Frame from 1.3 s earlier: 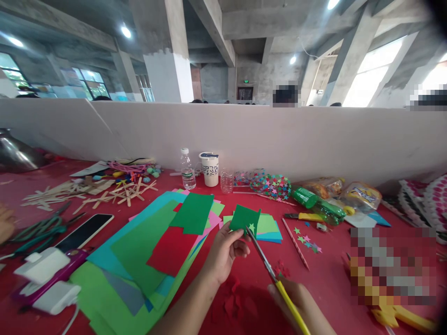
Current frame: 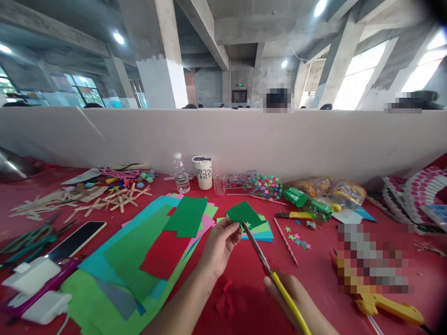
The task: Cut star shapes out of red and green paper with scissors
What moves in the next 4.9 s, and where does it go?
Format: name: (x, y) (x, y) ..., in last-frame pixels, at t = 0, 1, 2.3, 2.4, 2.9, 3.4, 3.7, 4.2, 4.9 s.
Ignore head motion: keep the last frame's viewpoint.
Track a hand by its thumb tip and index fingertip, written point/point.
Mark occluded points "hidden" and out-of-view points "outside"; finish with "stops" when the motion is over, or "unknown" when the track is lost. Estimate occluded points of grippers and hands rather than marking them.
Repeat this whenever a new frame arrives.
small dark green paper square: (244, 216) (242, 232) (243, 228) (243, 228) (241, 228) (241, 227) (241, 227) (241, 228) (244, 230)
left hand: (240, 225)/(236, 227) (236, 234)/(231, 241) (237, 232)/(235, 236) (237, 233)/(234, 237) (235, 232)/(232, 235) (236, 232)/(232, 233) (236, 231)/(232, 230) (236, 230)/(233, 230) (235, 231)/(232, 235)
right hand: (260, 275)/(274, 296) (265, 283)/(272, 305) (253, 275)/(268, 300) (253, 276)/(267, 301) (258, 275)/(269, 303) stops

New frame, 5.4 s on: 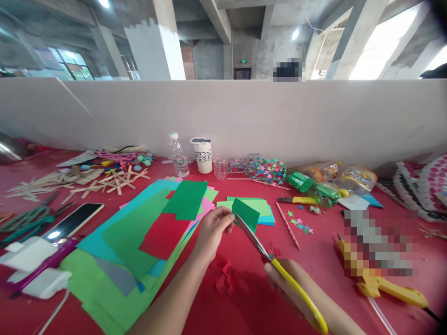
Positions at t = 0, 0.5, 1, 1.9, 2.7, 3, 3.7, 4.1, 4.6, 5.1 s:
small dark green paper square: (246, 215) (247, 214) (247, 215) (245, 213) (247, 215) (247, 216) (248, 216) (243, 221) (243, 205) (242, 205)
right hand: (260, 260)/(274, 287) (263, 260)/(273, 285) (259, 261)/(273, 285) (259, 261)/(275, 285) (267, 261)/(274, 290) (263, 260)/(274, 285) (260, 261)/(276, 286) (257, 268)/(275, 289) (270, 260)/(276, 285) (267, 262)/(273, 286)

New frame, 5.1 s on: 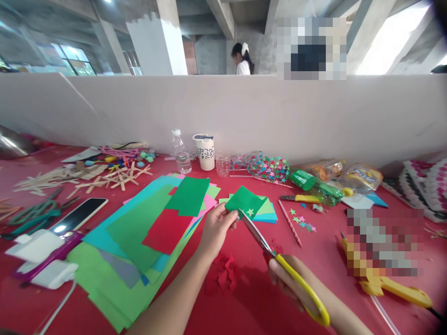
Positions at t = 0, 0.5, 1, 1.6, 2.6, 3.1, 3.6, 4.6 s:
small dark green paper square: (245, 202) (245, 203) (247, 205) (246, 204) (249, 204) (248, 205) (248, 205) (248, 212)
right hand: (270, 259)/(275, 282) (266, 255)/(277, 283) (270, 258)/(276, 283) (267, 258)/(276, 282) (268, 255)/(273, 283) (265, 256)/(274, 282) (264, 256)/(274, 282) (258, 255)/(269, 280)

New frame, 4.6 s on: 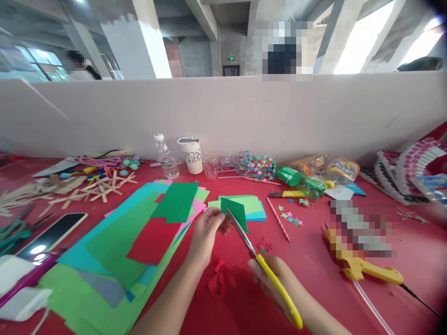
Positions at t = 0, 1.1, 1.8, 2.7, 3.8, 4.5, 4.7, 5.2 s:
small dark green paper square: (234, 214) (230, 222) (228, 225) (229, 219) stops
right hand: (246, 257)/(259, 280) (250, 267)/(266, 289) (247, 264)/(264, 286) (246, 261)/(262, 286) (249, 260)/(261, 286) (248, 261)/(263, 287) stops

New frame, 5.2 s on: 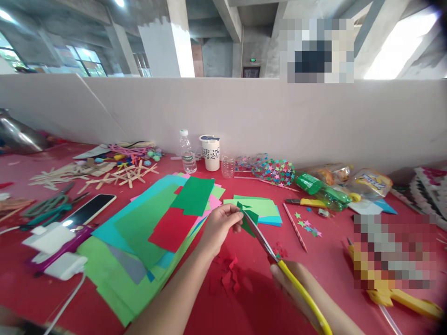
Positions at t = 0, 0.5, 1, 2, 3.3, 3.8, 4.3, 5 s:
yellow-handled scissors: (280, 263) (280, 262) (282, 261) (280, 262) (323, 231) (326, 225) (322, 224) (307, 225)
small dark green paper square: (249, 218) (247, 219) (254, 220) (256, 217) (287, 228) (291, 220) (289, 220) (275, 227)
small dark green paper star: hidden hidden hidden hidden (266, 231) (284, 251) stops
left hand: (243, 213)/(240, 216) (241, 212)/(239, 216) (244, 214)/(242, 217) (244, 214)/(243, 218) (264, 234)/(264, 238) (273, 242)/(277, 244) (280, 250)/(285, 249) (266, 232)/(267, 233)
right hand: (266, 262)/(281, 287) (270, 261)/(279, 288) (276, 261)/(279, 289) (272, 261)/(280, 290) (302, 232)/(311, 250) (305, 224)/(301, 218) (302, 221)/(298, 215) (287, 227)/(283, 222)

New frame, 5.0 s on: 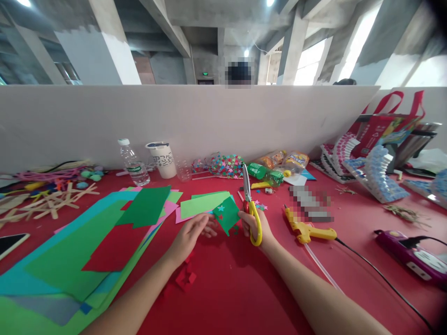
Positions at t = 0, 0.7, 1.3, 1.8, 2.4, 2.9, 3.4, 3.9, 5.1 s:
yellow-handled scissors: (251, 205) (242, 216) (240, 219) (240, 220) (226, 237) stops
small dark green paper square: (227, 215) (218, 229) (215, 233) (213, 232) (185, 213) (182, 212) stops
left hand: (211, 219)/(217, 220) (217, 233)/(219, 233) (221, 239)/(227, 241) (219, 233)/(223, 238) (193, 214)/(192, 221) (191, 213)/(184, 220) (191, 214)/(183, 224) (190, 214)/(180, 223) (186, 209)/(184, 210)
right hand: (236, 211)/(235, 208) (230, 226)/(236, 233) (228, 230)/(234, 235) (226, 228)/(234, 237) (215, 247)/(230, 255) (214, 251)/(233, 257) (216, 245)/(231, 258) (218, 247)/(231, 262) (215, 246)/(230, 258)

